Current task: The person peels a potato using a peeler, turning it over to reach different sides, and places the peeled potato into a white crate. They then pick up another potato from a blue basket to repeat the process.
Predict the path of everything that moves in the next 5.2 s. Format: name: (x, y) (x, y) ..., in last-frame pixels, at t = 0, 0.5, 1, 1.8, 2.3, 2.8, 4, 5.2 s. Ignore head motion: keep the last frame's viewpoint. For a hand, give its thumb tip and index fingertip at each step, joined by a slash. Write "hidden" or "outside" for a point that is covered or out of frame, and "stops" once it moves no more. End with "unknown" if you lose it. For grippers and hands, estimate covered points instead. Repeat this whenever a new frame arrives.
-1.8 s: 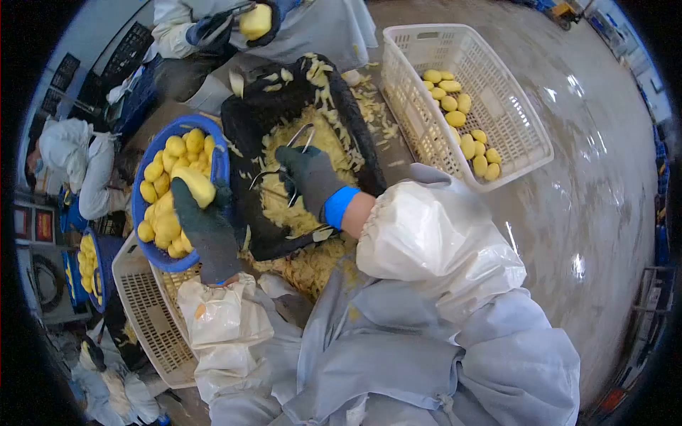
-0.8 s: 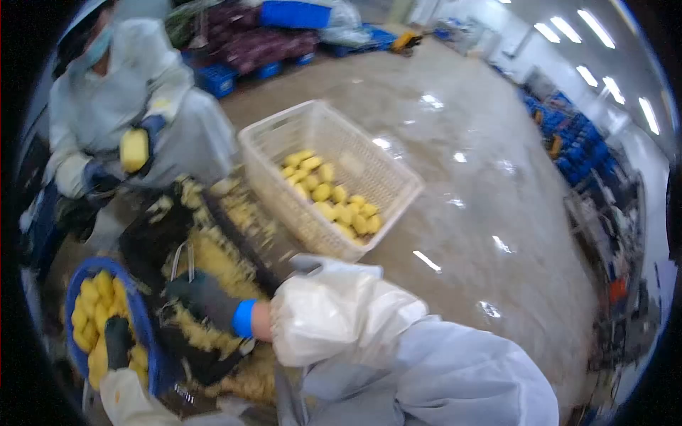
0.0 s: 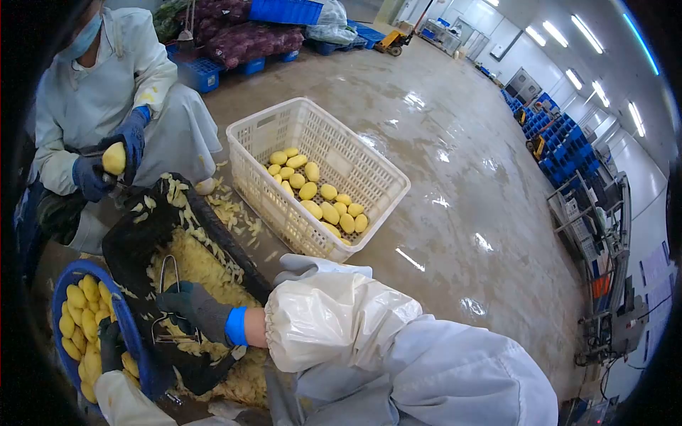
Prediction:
metal peeler: (170, 301) (172, 299) (169, 285) (169, 269) (151, 311) (155, 311) (172, 253) (178, 287)
large yellow potato: hidden hidden (125, 354) (148, 341) (173, 345) (171, 348) (178, 347) (186, 340)
left hand: (128, 326)/(118, 314) (128, 331)/(116, 317) (124, 344)/(107, 326) (163, 359)/(131, 316) (139, 340)/(162, 319) (132, 341)/(153, 322) (200, 357)/(165, 327) (210, 358)/(186, 328)
right hand: (158, 300)/(163, 311) (160, 298)/(165, 308) (153, 279)/(161, 291) (162, 260)/(155, 257) (141, 311)/(144, 306) (139, 306)/(143, 305) (160, 248)/(163, 249) (156, 251)/(158, 263)

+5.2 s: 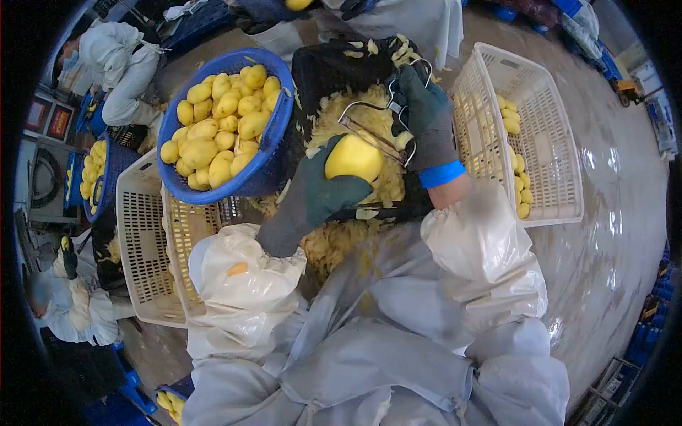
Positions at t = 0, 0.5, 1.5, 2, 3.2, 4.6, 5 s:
metal peeler: (394, 113) (391, 114) (393, 101) (376, 112) (419, 85) (370, 114) (359, 121)
large yellow potato: (354, 161) (351, 158) (345, 154) (339, 144) (336, 150) (341, 153) (338, 157)
left hand: (365, 191)/(361, 152) (351, 166)/(364, 137) (343, 160)/(361, 139) (312, 134)/(336, 123) (308, 119)/(353, 130) (302, 130)/(345, 131) (313, 123)/(354, 135)
right hand: (402, 69)/(390, 82) (410, 67)/(396, 85) (389, 88)/(387, 106) (366, 107)/(363, 106) (413, 72)/(403, 78) (366, 95)/(364, 114) (351, 111)/(347, 121)

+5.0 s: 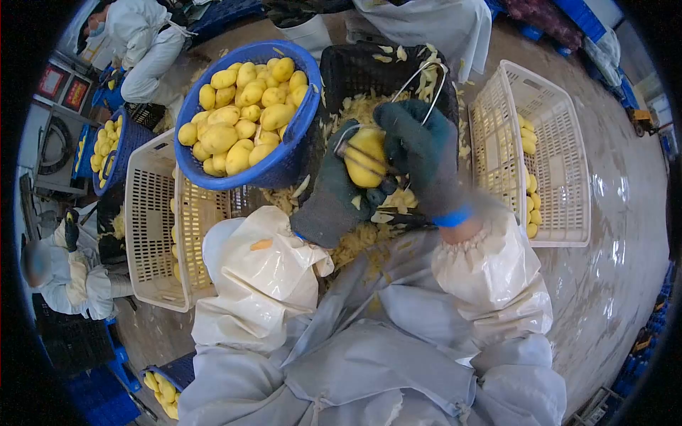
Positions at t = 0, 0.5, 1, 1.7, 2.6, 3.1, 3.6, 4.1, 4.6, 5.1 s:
metal peeler: (394, 125) (397, 120) (450, 94) (455, 96) (461, 95) (418, 108) (412, 115) (434, 101) (435, 110) (444, 101)
left hand: (346, 121)/(385, 138) (339, 126)/(385, 144) (334, 119)/(387, 140) (389, 183)/(390, 126) (333, 116)/(388, 131) (323, 115)/(376, 131) (337, 124)/(374, 132) (342, 120)/(380, 125) (376, 145)/(390, 139) (338, 119)/(386, 129)
right hand: (388, 114)/(382, 123) (401, 91)/(395, 106) (454, 74)/(445, 81) (463, 75)/(451, 82) (458, 79)/(448, 84) (424, 88)/(412, 99) (415, 96)/(407, 107) (457, 82)/(445, 84) (436, 79)/(427, 89) (462, 78)/(449, 86)

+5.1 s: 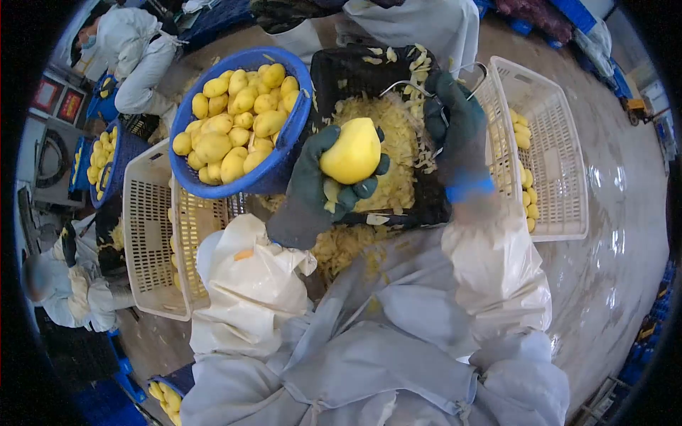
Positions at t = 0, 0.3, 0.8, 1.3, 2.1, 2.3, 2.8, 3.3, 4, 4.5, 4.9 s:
metal peeler: (433, 101) (438, 98) (416, 116) (418, 124) (428, 103) (405, 122) (406, 111) (401, 122) (410, 118) stops
large yellow potato: (352, 150) (354, 154) (369, 156) (376, 150) (372, 158) (370, 155) (365, 156) (367, 157) (363, 153) (367, 154) (369, 147)
left hand: (327, 125)/(375, 132) (331, 126)/(381, 142) (389, 179)/(374, 135) (387, 171)/(375, 114) (380, 176)/(379, 142) (376, 172)/(378, 144) (384, 184)/(364, 133) (373, 169)/(375, 148) (350, 148)/(378, 142) (377, 167)/(382, 134) (368, 152)/(374, 126)
right hand: (450, 78)/(437, 86) (443, 78)/(437, 89) (424, 91)/(414, 101) (401, 121)/(398, 121) (429, 84)/(422, 87) (410, 94)/(401, 109) (415, 94)/(406, 107) (398, 101)/(399, 115) (422, 85)/(411, 99) (419, 87)/(398, 102) (424, 89)/(403, 105)

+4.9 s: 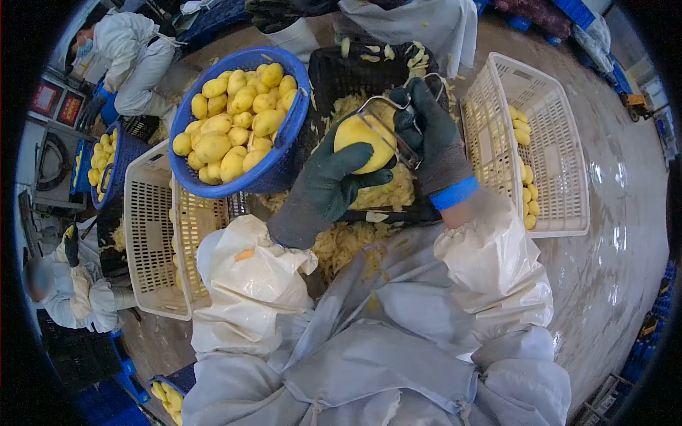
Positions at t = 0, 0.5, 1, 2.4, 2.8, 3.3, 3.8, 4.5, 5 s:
metal peeler: (405, 117) (415, 99) (425, 97) (437, 91) (399, 116) (399, 122) (434, 98) (401, 114) (414, 105)
large yellow potato: (364, 144) (367, 155) (367, 158) (371, 160) (371, 169) (368, 160) (374, 166) (360, 155) (352, 147)
left hand: (363, 148)/(370, 123) (381, 175)/(367, 147) (380, 185)/(364, 143) (372, 176)/(376, 147) (376, 180)/(384, 155) (368, 167)/(376, 148) (374, 178)/(377, 149) (332, 135)/(367, 137) (334, 136)/(359, 132)
right hand: (419, 85)/(399, 101) (420, 74)/(417, 87) (410, 87)/(407, 94) (434, 77)/(428, 82) (416, 85)/(405, 94) (416, 83)/(403, 93) (426, 81)/(427, 79) (421, 81)/(410, 90) (429, 80)/(413, 88)

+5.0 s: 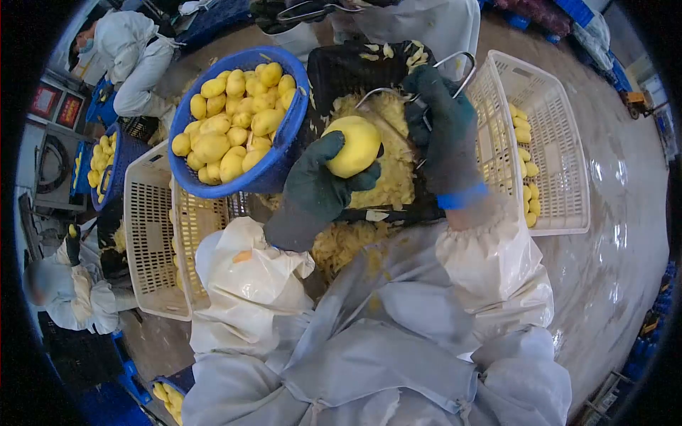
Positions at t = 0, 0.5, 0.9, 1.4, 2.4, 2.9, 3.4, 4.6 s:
metal peeler: (413, 102) (411, 103) (392, 115) (408, 110) (417, 100) (396, 119) (429, 97) (458, 90)
large yellow potato: (352, 146) (353, 149) (352, 156) (352, 157) (348, 159) (369, 150) (366, 154) (561, 157)
left hand: (333, 134)/(358, 130) (330, 127)/(360, 133) (321, 134)/(374, 148) (325, 127)/(360, 142) (326, 132)/(375, 150) (353, 143)/(377, 138) (379, 186)/(384, 149) (452, 168)/(453, 158)
right hand: (429, 77)/(413, 85) (424, 78)/(414, 86) (411, 84)/(395, 100) (419, 79)/(408, 91) (423, 75)/(409, 86) (402, 91)/(389, 104) (436, 78)/(424, 87) (470, 73)/(461, 73)

